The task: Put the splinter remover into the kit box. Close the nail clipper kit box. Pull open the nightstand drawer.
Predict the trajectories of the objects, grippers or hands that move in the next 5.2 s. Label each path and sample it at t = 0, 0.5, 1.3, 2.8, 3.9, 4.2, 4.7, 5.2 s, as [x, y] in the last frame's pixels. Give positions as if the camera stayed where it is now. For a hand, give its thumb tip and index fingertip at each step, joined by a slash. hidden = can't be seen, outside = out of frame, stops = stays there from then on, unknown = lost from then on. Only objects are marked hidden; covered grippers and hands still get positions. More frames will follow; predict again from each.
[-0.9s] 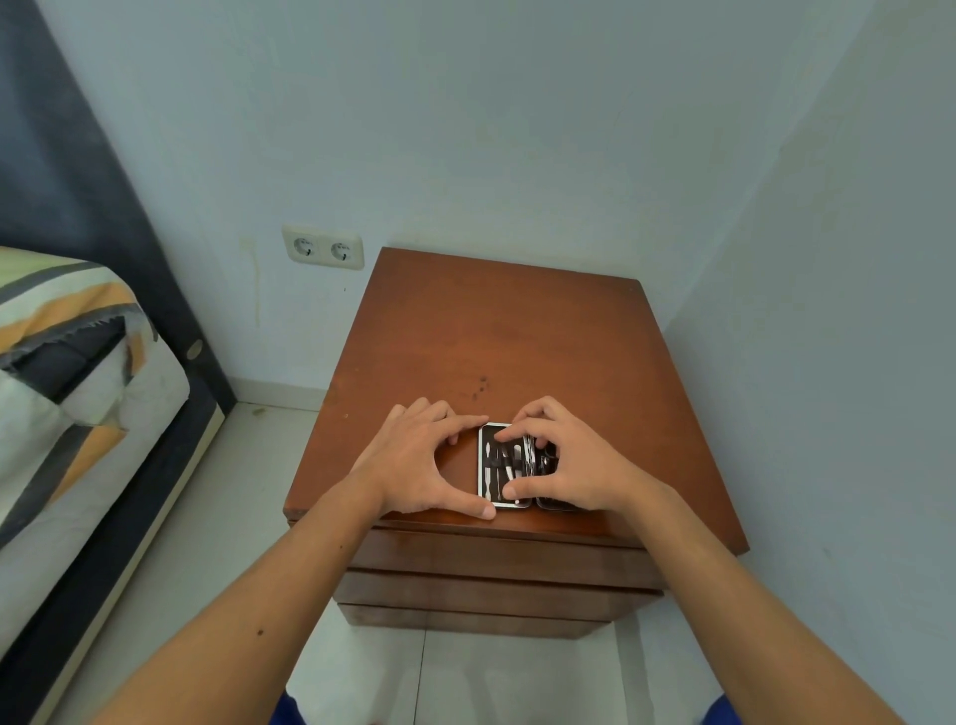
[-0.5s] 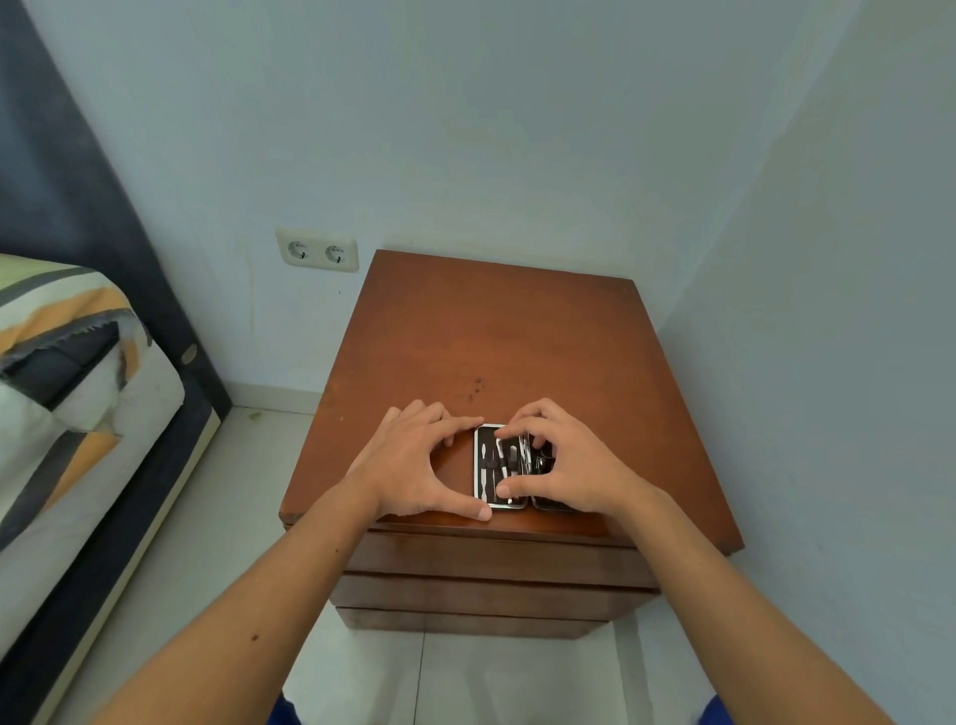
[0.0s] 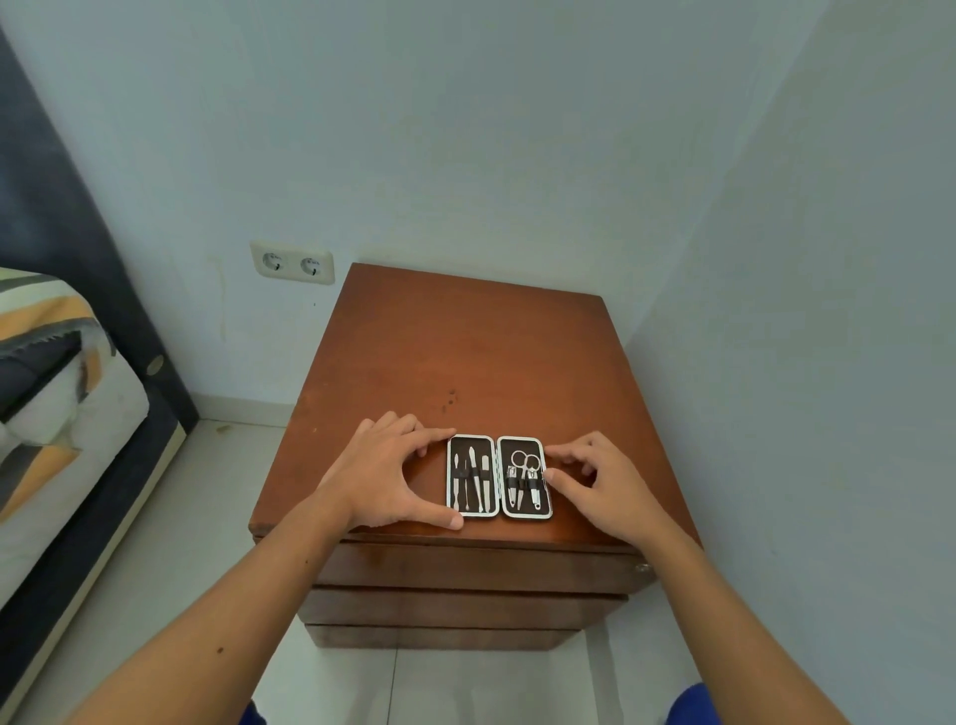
checkered nail clipper kit box: [499, 477] [497, 473] [483, 488] [480, 513] stops
wooden nightstand drawer: [466, 567] [466, 567] [466, 567] [466, 567] [466, 567] [474, 567] [473, 597] [480, 704]
left hand: [464, 519]/[457, 428] [449, 470]/[454, 437] [435, 457]/[447, 434] [461, 492]/[453, 484] [346, 508]/[332, 484] [326, 520]/[270, 494] [292, 585]/[236, 561] outside/[183, 713]
right hand: [546, 474]/[543, 450] [544, 509]/[556, 478] [529, 515]/[542, 504] [508, 507]/[507, 489] [643, 521]/[689, 498] [659, 531]/[660, 531] [654, 586]/[672, 583] outside/[715, 722]

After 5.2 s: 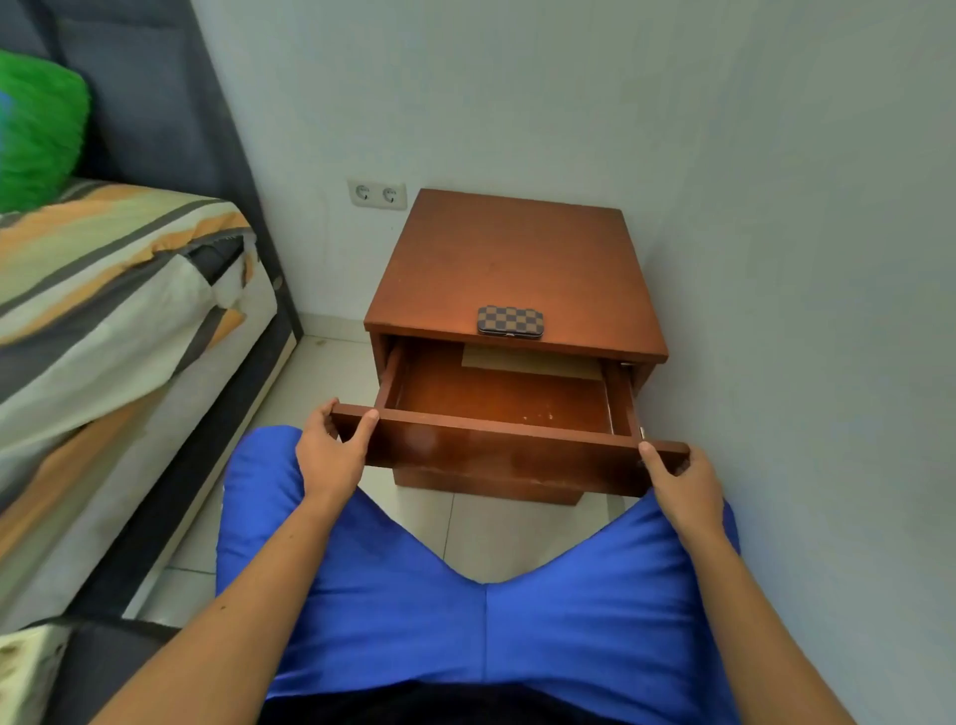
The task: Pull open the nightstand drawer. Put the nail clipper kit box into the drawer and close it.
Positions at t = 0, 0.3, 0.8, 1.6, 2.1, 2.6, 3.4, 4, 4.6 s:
checkered nail clipper kit box: [509, 321] [509, 321] [509, 321] [508, 321] [499, 363] [494, 398] [494, 403] [492, 369] hidden
wooden nightstand drawer: [506, 450] [504, 453] [504, 455] [504, 455] [504, 455] [504, 455] [504, 455] [500, 407] [501, 366]
left hand: [374, 413]/[337, 401] [373, 420]/[333, 406] [388, 364]/[359, 345] [469, 294]/[452, 271] stops
right hand: [645, 445]/[662, 449] [643, 451]/[665, 451] [636, 417]/[663, 402] [515, 340]/[519, 302] [509, 390]/[513, 347] [502, 419]/[499, 382] [505, 417]/[502, 385] [508, 399]/[527, 321] [517, 353]/[535, 339]

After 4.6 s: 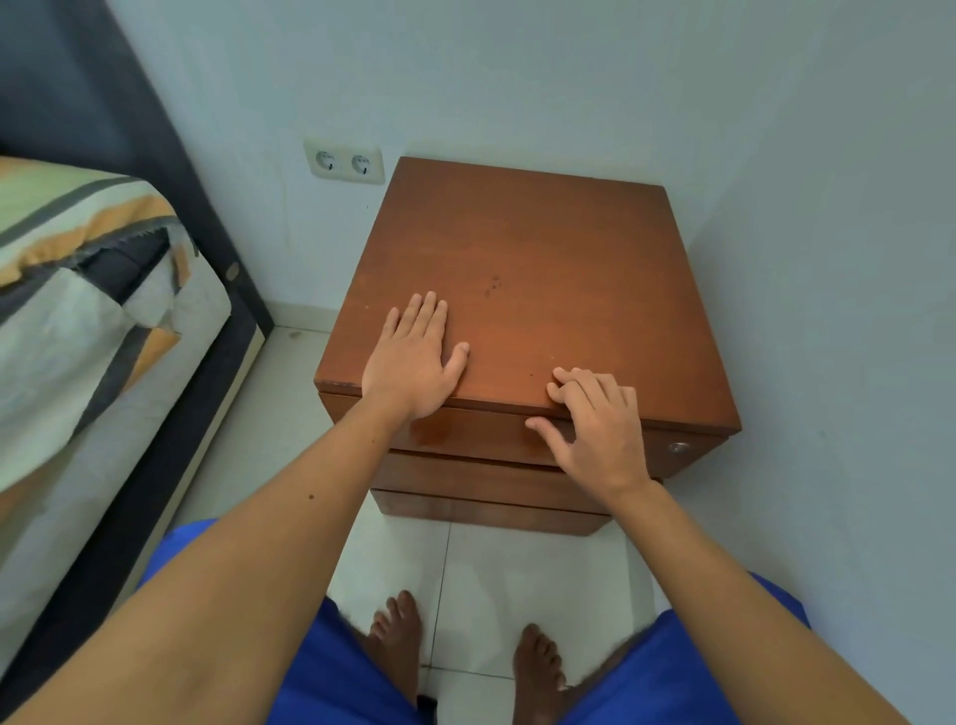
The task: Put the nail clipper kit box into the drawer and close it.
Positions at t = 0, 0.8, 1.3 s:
right hand: [533, 419]/[558, 396] [540, 344]/[577, 308] [539, 351]/[575, 315]

